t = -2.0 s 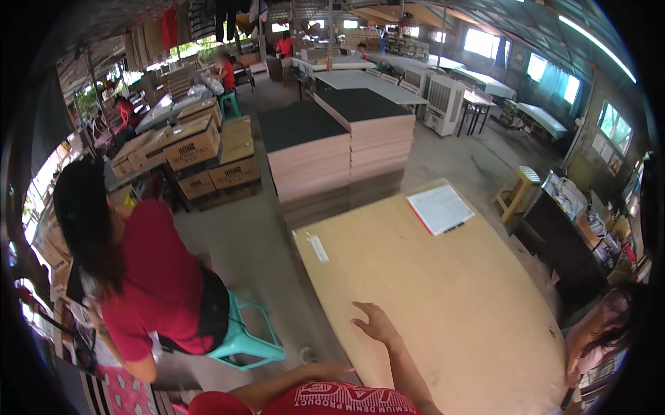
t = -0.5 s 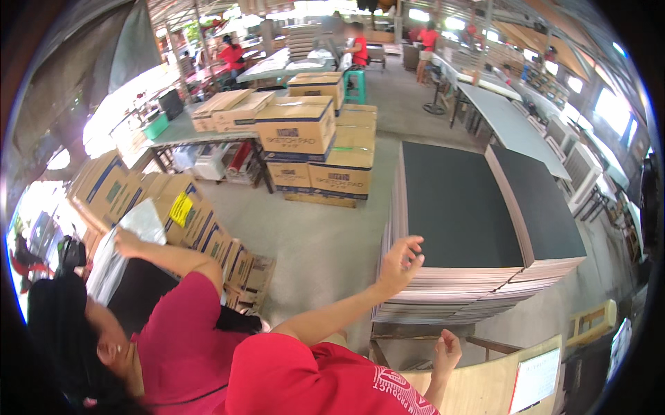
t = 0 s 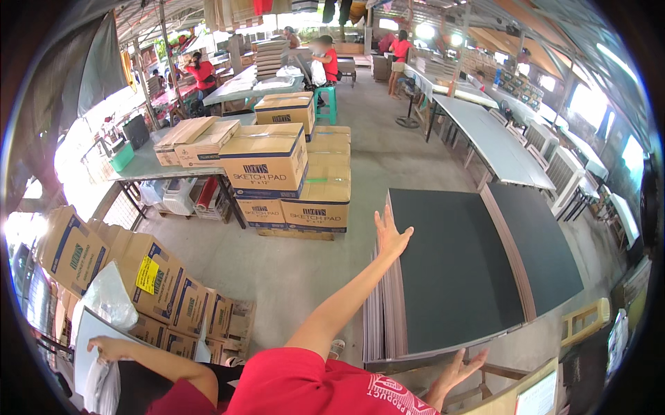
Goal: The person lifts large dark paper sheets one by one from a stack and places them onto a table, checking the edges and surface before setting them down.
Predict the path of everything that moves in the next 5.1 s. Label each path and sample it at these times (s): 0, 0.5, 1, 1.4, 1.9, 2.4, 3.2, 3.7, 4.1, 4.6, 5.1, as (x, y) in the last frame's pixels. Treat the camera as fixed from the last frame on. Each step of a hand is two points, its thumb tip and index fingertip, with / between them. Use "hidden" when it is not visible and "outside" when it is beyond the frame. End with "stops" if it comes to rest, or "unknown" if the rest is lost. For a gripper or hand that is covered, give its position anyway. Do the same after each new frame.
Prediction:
thick bundle of black paper sheets: (452, 268) (452, 268) (452, 262) (452, 265) (450, 262) (449, 264) (435, 298) (488, 382) outside outside hidden
left hand: (411, 229)/(384, 205) (409, 203)/(399, 187) (403, 196)/(395, 195) (397, 187)/(396, 195) (403, 189)/(399, 195) (403, 192)/(398, 192) (392, 220)/(385, 238) (423, 260)/(410, 258) outside/(450, 407) outside unknown
right hand: (466, 351)/(488, 349) (473, 329)/(488, 330) (475, 330)/(489, 332) (475, 329)/(493, 332) (473, 335)/(468, 335) (478, 335)/(470, 334) (500, 341)/(480, 346) unknown

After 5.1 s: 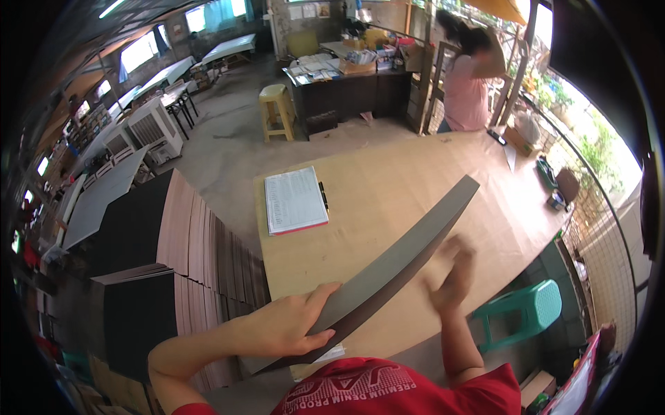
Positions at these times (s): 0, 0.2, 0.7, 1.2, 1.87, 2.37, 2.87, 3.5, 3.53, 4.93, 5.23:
thick bundle of black paper sheets: (376, 280) (376, 285) (368, 300) (369, 302) (368, 299) (365, 296) (365, 295) (364, 293) (364, 293) (368, 294) (371, 295)
left hand: (336, 335)/(337, 287) (336, 329)/(350, 296) (335, 318)/(351, 296) (336, 319)/(353, 296) (332, 316)/(352, 296) (333, 318)/(344, 311) (339, 325)/(344, 315) (339, 320)/(347, 310) (338, 322)/(346, 313) (340, 336)/(346, 326) (341, 338)/(345, 325)
right hand: (419, 269)/(441, 246) (356, 326)/(358, 298) (358, 329)/(353, 305) (359, 330)/(355, 307) (358, 330)/(356, 310) (360, 331)/(362, 311) (359, 332)/(362, 313) (361, 331)/(363, 314) (361, 331)/(363, 314) (363, 330)/(369, 319) (363, 330)/(368, 320)

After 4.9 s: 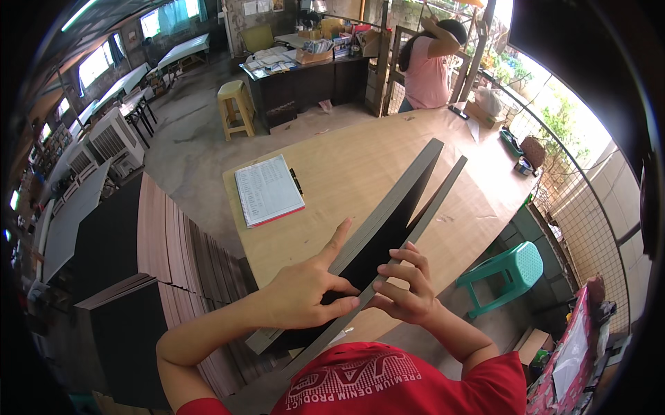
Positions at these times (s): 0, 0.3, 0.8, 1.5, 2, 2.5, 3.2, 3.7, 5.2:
thick bundle of black paper sheets: (369, 259) (372, 260) (371, 261) (368, 263) (370, 262) (366, 286) (357, 285) (361, 285) (363, 281)
single black paper sheet: (127, 337) (127, 337) (127, 337) (127, 337) (127, 337) (127, 337) (139, 356) (139, 356) (317, 265)
left hand: (352, 306)/(353, 296) (353, 307)/(352, 296) (352, 305)/(353, 295) (347, 304)/(348, 293) (349, 303)/(352, 288) (212, 307)/(198, 289) (188, 366)/(158, 348) (184, 366)/(158, 347) (283, 334)/(282, 326)
right hand: (368, 300)/(375, 285) (368, 299)/(375, 285) (367, 301)/(376, 286) (364, 298)/(382, 287) (365, 297)/(382, 282) (366, 308)/(377, 256) (357, 306)/(365, 253) (361, 309)/(369, 256) (365, 316)/(370, 248)

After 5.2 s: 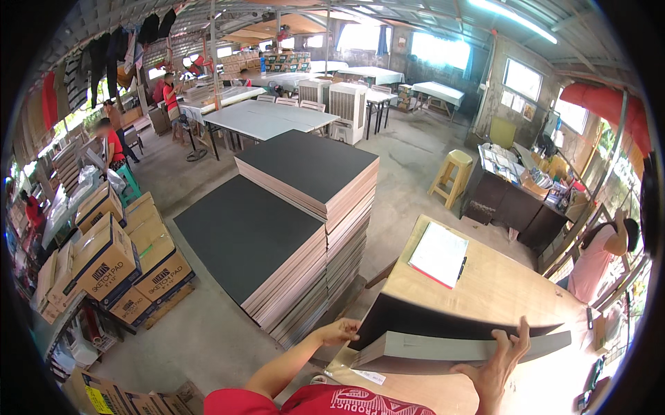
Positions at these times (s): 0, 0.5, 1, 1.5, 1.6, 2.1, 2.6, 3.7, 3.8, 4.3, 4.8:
thick bundle of black paper sheets: (462, 353) (460, 355) (467, 350) (451, 335) (448, 331) (429, 356) (457, 358) (480, 360) (480, 360) (473, 359) (479, 367)
left hand: (359, 339)/(364, 334) (384, 376)/(385, 350) (392, 364)/(380, 343) (387, 350)/(370, 330) (388, 353)/(370, 328) (335, 356)/(327, 345) (403, 322)/(387, 343) (426, 387)/(418, 395) (430, 357)/(424, 355) (430, 339)/(408, 341) (442, 376)/(417, 376)
right hand: (447, 369)/(495, 331) (446, 375)/(487, 348) (538, 353)/(571, 348) (526, 350)/(525, 338) (525, 346)/(523, 335) (514, 358)/(516, 350) (525, 347)/(517, 360) (518, 374)/(523, 372) (502, 402)/(500, 404) outside outside

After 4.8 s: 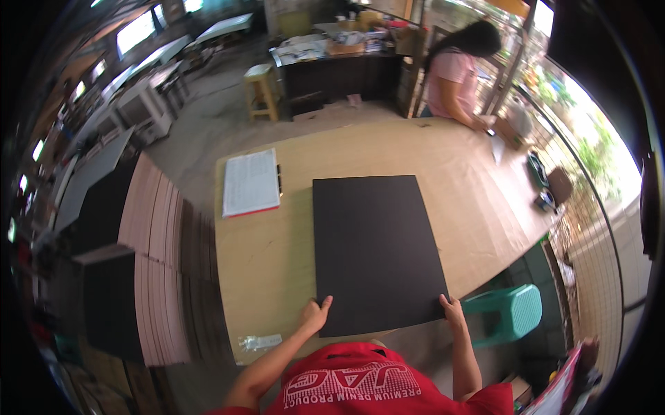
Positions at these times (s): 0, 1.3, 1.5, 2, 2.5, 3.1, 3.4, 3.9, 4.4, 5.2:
thick bundle of black paper sheets: (374, 253) (375, 250) (374, 251) (373, 251) (382, 246) (413, 234) (412, 238) (411, 239) (412, 234) (246, 228)
left hand: (331, 296)/(316, 307) (340, 304)/(324, 310) (342, 303)/(325, 309) (327, 298)/(317, 303) (340, 296)/(326, 307) (373, 282)/(361, 295) (374, 285)/(360, 295) (378, 287)/(367, 298) (379, 286)/(374, 300) (314, 318)/(292, 313)
right hand: (441, 295)/(438, 297) (440, 275)/(447, 285) (440, 275)/(446, 284) (437, 279)/(443, 283) (447, 282)/(447, 278) (468, 272)/(469, 270) (468, 271)/(468, 268) (470, 260)/(471, 268) (474, 254)/(471, 266) (552, 254)/(539, 238)

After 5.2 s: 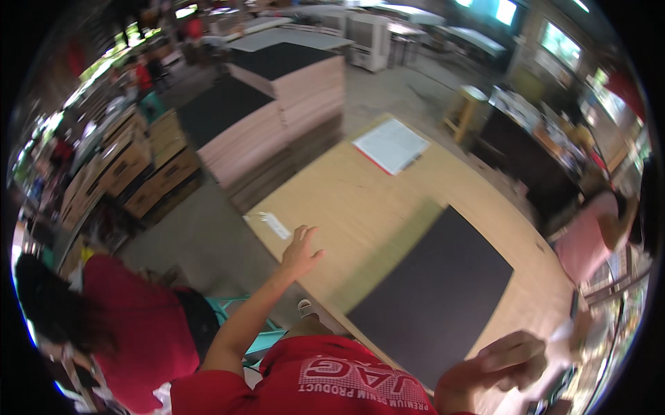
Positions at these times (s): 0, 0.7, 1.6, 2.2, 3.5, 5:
bundle of black paper sheets: (283, 59) (283, 59) (269, 67) (271, 66) (270, 66) (283, 118)
left hand: (317, 250)/(311, 229) (227, 127)/(224, 119) (279, 102)/(273, 90) (278, 95)/(277, 94) (266, 72)/(266, 82) (239, 74)/(239, 88)
right hand: (493, 395)/(503, 364) (270, 126)/(276, 129) (266, 53)/(287, 71) (273, 59)/(286, 74) (285, 60)/(294, 77) (311, 102)/(312, 105)

